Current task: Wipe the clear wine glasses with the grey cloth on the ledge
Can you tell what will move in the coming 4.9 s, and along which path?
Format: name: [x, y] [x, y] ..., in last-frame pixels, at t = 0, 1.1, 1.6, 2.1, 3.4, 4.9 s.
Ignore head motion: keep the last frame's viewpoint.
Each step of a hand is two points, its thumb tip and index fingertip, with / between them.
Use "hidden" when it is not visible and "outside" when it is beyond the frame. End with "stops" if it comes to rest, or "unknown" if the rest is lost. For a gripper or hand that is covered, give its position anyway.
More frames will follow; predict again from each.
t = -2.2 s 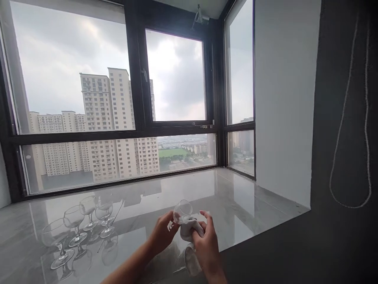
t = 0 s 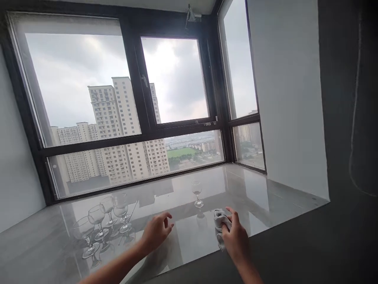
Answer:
grey cloth: [221, 224] hidden [214, 225] [195, 216] [203, 217] [214, 214]
clear wine glass: [122, 216] [134, 217] [201, 215] [193, 217] [189, 208] [198, 209]
left hand: [171, 224]/[172, 220] [145, 220]/[139, 227] [206, 226]/[205, 229] [196, 228]/[196, 230] [200, 219]/[203, 225] [200, 220]/[199, 229]

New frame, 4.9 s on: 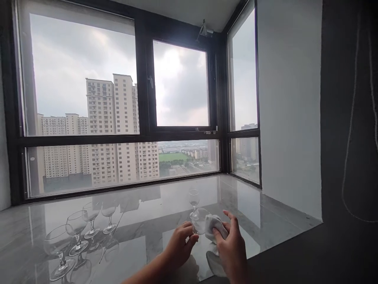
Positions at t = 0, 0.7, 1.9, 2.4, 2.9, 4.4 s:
grey cloth: [216, 229] [212, 235] hidden hidden [211, 247] [207, 233]
clear wine glass: [200, 223] [198, 218] [188, 208] stops
clear wine glass: [58, 250] [58, 250] [58, 250] [95, 246] [193, 236] [182, 224]
left hand: [200, 235]/[197, 246] [200, 231]/[200, 223] [70, 267]/[65, 259] [102, 251]/[97, 240] [180, 241]/[192, 225] [182, 230]/[182, 230]

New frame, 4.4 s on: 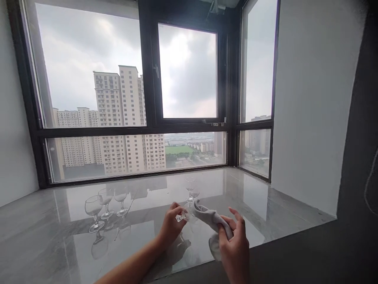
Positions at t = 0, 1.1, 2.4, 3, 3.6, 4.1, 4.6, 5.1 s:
grey cloth: [213, 221] [233, 223] [220, 227] [214, 221] [205, 230] [201, 234] [208, 232] [198, 235]
clear wine glass: [188, 211] [200, 211] [199, 205] stops
clear wine glass: [94, 212] [94, 212] [94, 212] [186, 216] [192, 224] [191, 225] [194, 227] [189, 229]
left hand: [188, 217]/[188, 217] [203, 218]/[201, 217] [135, 223]/[133, 216] [183, 225]/[187, 214] [185, 231]/[191, 219] [182, 227]/[189, 218] [187, 231]/[191, 220] [182, 232]/[191, 223]
right hand: [221, 221]/[228, 208] [239, 214]/[256, 210] [227, 214]/[238, 205] [224, 214]/[230, 205] [205, 228]/[212, 209] [198, 235]/[202, 212] [208, 228]/[214, 209] [204, 236]/[203, 213]

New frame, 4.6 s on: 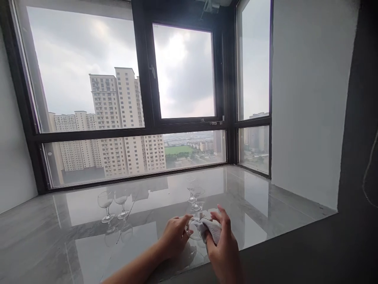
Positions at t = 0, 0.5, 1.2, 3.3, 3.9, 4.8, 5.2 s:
grey cloth: [210, 231] [200, 234] [200, 234] [200, 239] [214, 226] [198, 243] [192, 238]
clear wine glass: [196, 226] [191, 228] [190, 230] [179, 193] stops
clear wine glass: [122, 203] [122, 203] [122, 203] [118, 204] [181, 227] [189, 234] [188, 231]
left hand: [189, 230]/[193, 220] [184, 232]/[193, 222] [185, 232]/[194, 224] [128, 202]/[126, 202] [181, 223]/[184, 232] [181, 230]/[183, 236] [182, 232]/[183, 241]
right hand: [210, 227]/[216, 207] [206, 235]/[205, 212] [201, 226]/[210, 211] [204, 230]/[212, 215] [223, 221]/[222, 210] [200, 240]/[195, 218] [196, 238]/[191, 217]

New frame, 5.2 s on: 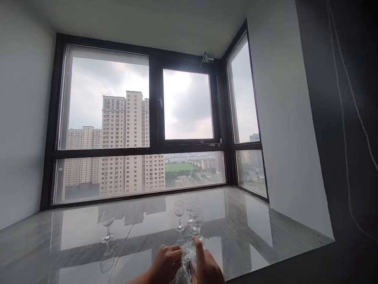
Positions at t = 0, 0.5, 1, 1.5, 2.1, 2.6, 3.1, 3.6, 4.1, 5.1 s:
grey cloth: [191, 260] [204, 256] [211, 256] [210, 255] [214, 260] [205, 262] [195, 264] [202, 264] [198, 267] [223, 254]
clear wine glass: [187, 252] [170, 232] [182, 228] [184, 222] stops
clear wine glass: [108, 225] [108, 225] [108, 225] [108, 225] [108, 225] [108, 223] [175, 259] [185, 276] [177, 236] [186, 237]
left hand: [181, 257]/[182, 267] [183, 239]/[185, 249] [190, 230]/[187, 239] [186, 234]/[186, 232] [136, 230]/[136, 231] [117, 226]/[114, 221] [160, 272]/[170, 259] outside [187, 245]/[189, 254] [189, 251]/[189, 241]
right hand: [194, 260]/[191, 238] [206, 246]/[212, 233] [207, 245]/[213, 234] [207, 245]/[214, 234] [210, 245]/[219, 235] unknown

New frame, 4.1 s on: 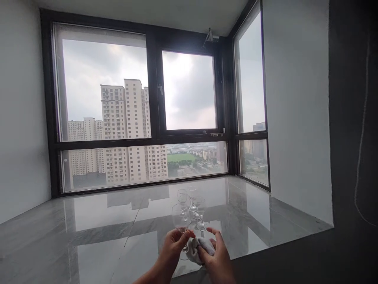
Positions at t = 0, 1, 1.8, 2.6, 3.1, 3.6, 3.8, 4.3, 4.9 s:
grey cloth: [200, 249] [223, 238] [224, 242] [223, 245] [227, 237] [228, 238] [228, 238] [232, 241] [227, 240]
clear wine glass: [182, 200] [182, 200] [182, 200] [182, 200] [182, 200] [182, 200] [182, 200] [181, 205] [100, 236]
clear wine glass: [185, 209] [185, 209] [185, 209] [185, 209] [153, 216] [110, 221] stops
clear wine glass: [180, 222] [188, 223] [146, 216] [120, 210] stops
left hand: [190, 231]/[192, 238] [191, 234]/[191, 226] [148, 230]/[150, 226] [181, 238]/[182, 225] [158, 237]/[160, 235] [118, 248]/[121, 232] [158, 245]/[160, 225] [188, 229]/[188, 221] [103, 268]/[109, 253]
right hand: [201, 236]/[209, 228] [222, 228]/[230, 223] [220, 231]/[231, 228] [219, 232]/[229, 228] [227, 229]/[235, 226] unknown

